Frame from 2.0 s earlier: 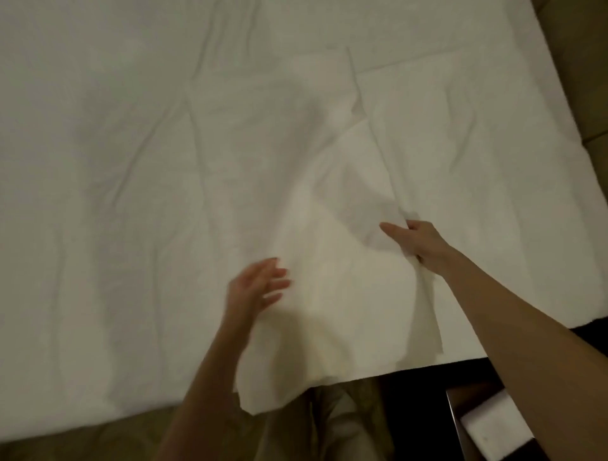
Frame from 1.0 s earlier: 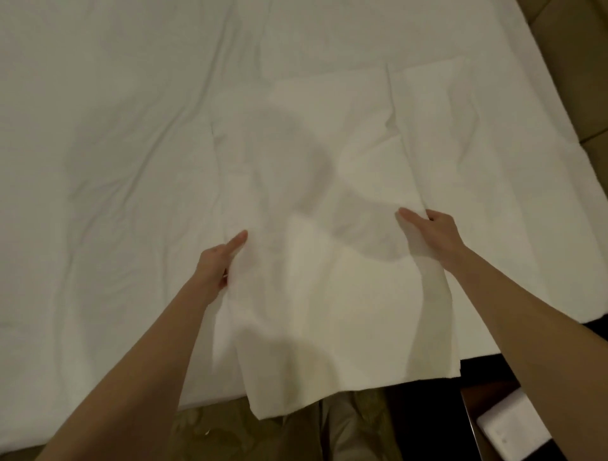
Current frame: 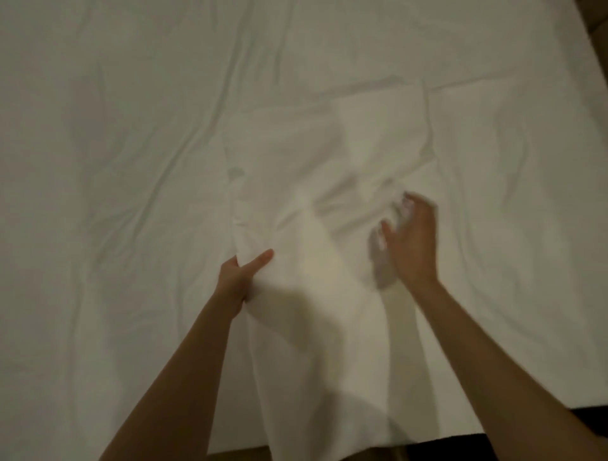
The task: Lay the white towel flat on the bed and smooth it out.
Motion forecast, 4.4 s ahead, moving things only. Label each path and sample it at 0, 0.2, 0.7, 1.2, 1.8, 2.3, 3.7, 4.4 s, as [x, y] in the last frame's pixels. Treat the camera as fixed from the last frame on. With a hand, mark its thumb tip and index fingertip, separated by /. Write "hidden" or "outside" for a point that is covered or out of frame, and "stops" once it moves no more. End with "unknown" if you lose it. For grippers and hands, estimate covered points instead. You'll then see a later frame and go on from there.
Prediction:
white towel: [351, 266] [361, 266] [393, 287] [524, 252] [520, 228] [511, 228] [313, 242] [307, 210]
left hand: [274, 253]/[264, 254] [272, 252]/[273, 257] [325, 229]/[327, 230] [599, 146]/[577, 147] [475, 179]/[444, 186] [463, 166]/[435, 174] [226, 166]/[237, 185] [222, 114]/[217, 123]
right hand: [380, 224]/[400, 203] [281, 323]/[322, 281] [264, 332]/[359, 321] outside outside [607, 249]/[605, 246] [373, 172]/[380, 186] [360, 100]/[371, 106]

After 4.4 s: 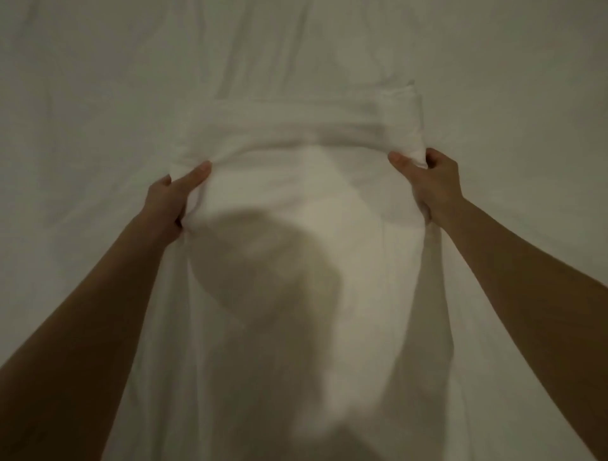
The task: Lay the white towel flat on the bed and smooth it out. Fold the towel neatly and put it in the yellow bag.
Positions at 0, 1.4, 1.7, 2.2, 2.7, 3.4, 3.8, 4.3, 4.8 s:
white towel: [313, 285] [316, 344] [316, 378] [337, 296] [310, 206] [313, 201] [313, 201] [310, 198] [303, 235]
left hand: [209, 166]/[203, 171] outside outside [5, 248]/[154, 256] [277, 155]/[266, 115] [264, 150]/[252, 108] [249, 160]/[227, 118] [241, 163]/[196, 118] [205, 225]/[190, 220]
right hand: [388, 156]/[399, 160] outside outside/[474, 455] [582, 247]/[559, 248] [281, 159]/[287, 107] [282, 100]/[297, 56] [344, 128]/[350, 92] [368, 134]/[411, 96] [387, 242]/[384, 227]

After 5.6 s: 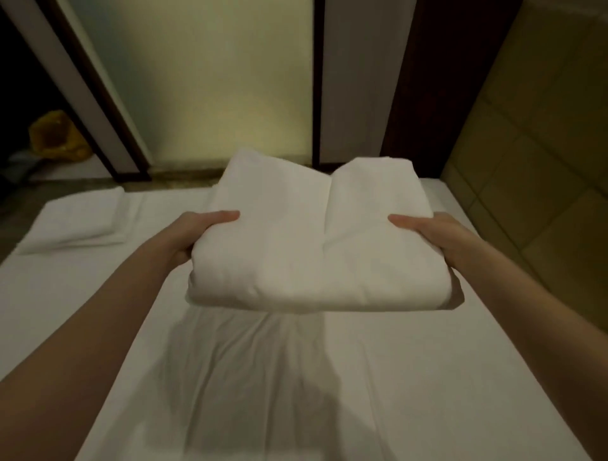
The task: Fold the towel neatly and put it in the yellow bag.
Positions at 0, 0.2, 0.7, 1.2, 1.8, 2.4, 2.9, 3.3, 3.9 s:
white towel: [323, 238] [305, 219] [301, 236] [196, 289] outside outside outside outside outside
left hand: [248, 214]/[238, 224] [196, 177]/[204, 188] [161, 198]/[172, 200] outside/[7, 296] unknown
right hand: [389, 215]/[403, 221] [393, 190]/[408, 199] [407, 186]/[417, 193] [284, 193]/[302, 200] outside outside outside outside outside

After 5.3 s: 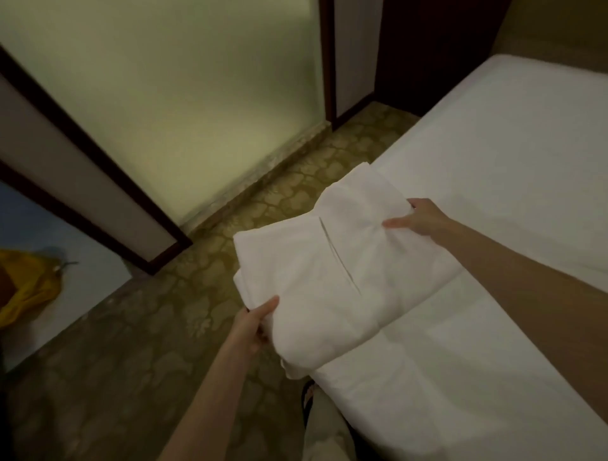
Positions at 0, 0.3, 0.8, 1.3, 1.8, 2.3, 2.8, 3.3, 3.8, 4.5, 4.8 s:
white towel: [342, 266] [335, 247] [330, 269] [338, 270] [331, 267] [322, 227] [322, 187] [275, 159] [192, 183] outside outside
left hand: [285, 296]/[274, 296] [299, 270]/[289, 279] [309, 292]/[298, 309] [310, 260]/[288, 256] [306, 258]/[288, 269] [294, 225]/[294, 247] [289, 173]/[297, 189] [225, 140]/[248, 143] [124, 170]/[150, 180] outside outside
right hand: [378, 222]/[392, 209] [363, 210]/[378, 201] [350, 261]/[359, 249] [354, 286]/[369, 296] [345, 280]/[360, 286] [328, 219]/[338, 218] [348, 173]/[361, 170] [306, 141]/[334, 147] [224, 154]/[248, 129] outside outside

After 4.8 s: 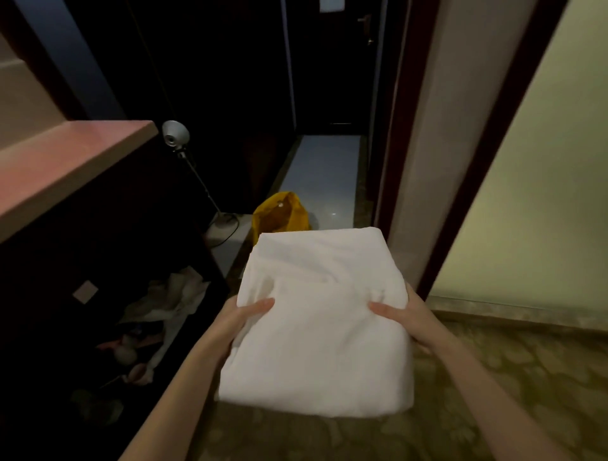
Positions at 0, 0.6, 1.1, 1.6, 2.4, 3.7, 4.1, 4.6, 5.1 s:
white towel: [319, 321] [287, 210] [274, 168] [278, 182] [279, 220] [271, 228] [268, 226] stops
left hand: [281, 301]/[274, 295] [258, 213]/[257, 213] [257, 164]/[256, 178] [266, 183]/[263, 190] [269, 217]/[266, 224] [259, 222]/[257, 230] [253, 222]/[252, 226] unknown
right hand: [364, 308]/[378, 270] [310, 194]/[316, 183] [293, 159]/[301, 162] [290, 178]/[298, 176] [286, 212]/[291, 206] [281, 213]/[282, 217] [277, 218]/[281, 220] [268, 213]/[274, 215] [270, 216]/[272, 216]

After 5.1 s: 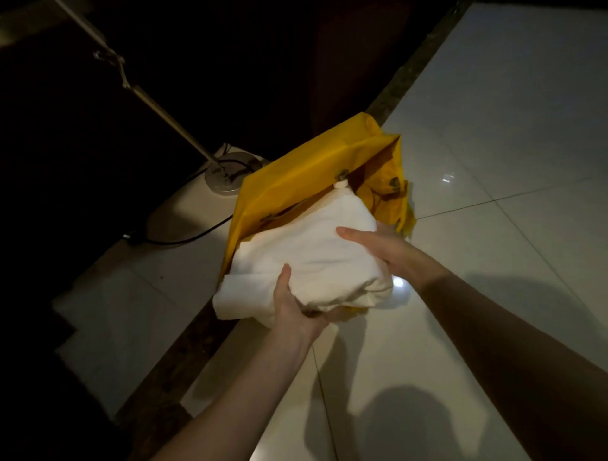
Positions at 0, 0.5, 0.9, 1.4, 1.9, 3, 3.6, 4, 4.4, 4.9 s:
white towel: [309, 257] [306, 248] [302, 251] [305, 243] [325, 250] [338, 265] [343, 259] stops
yellow bag: [313, 195] [313, 195] [313, 195] [322, 209] [339, 240] [347, 257] [343, 257] [346, 230] stops
left hand: [296, 258]/[314, 273] [297, 245]/[296, 258] [293, 255]/[296, 265] [302, 242]/[306, 253] [332, 250]/[327, 263] [358, 298]/[349, 270] [388, 279]/[381, 275] [407, 235]/[383, 240] unknown
right hand: [336, 227]/[349, 223] [406, 226]/[391, 252] [381, 228]/[384, 249] [373, 272]/[376, 273] [401, 312]/[401, 315] [438, 340]/[437, 347] [452, 324]/[464, 326] [454, 253]/[478, 259] unknown

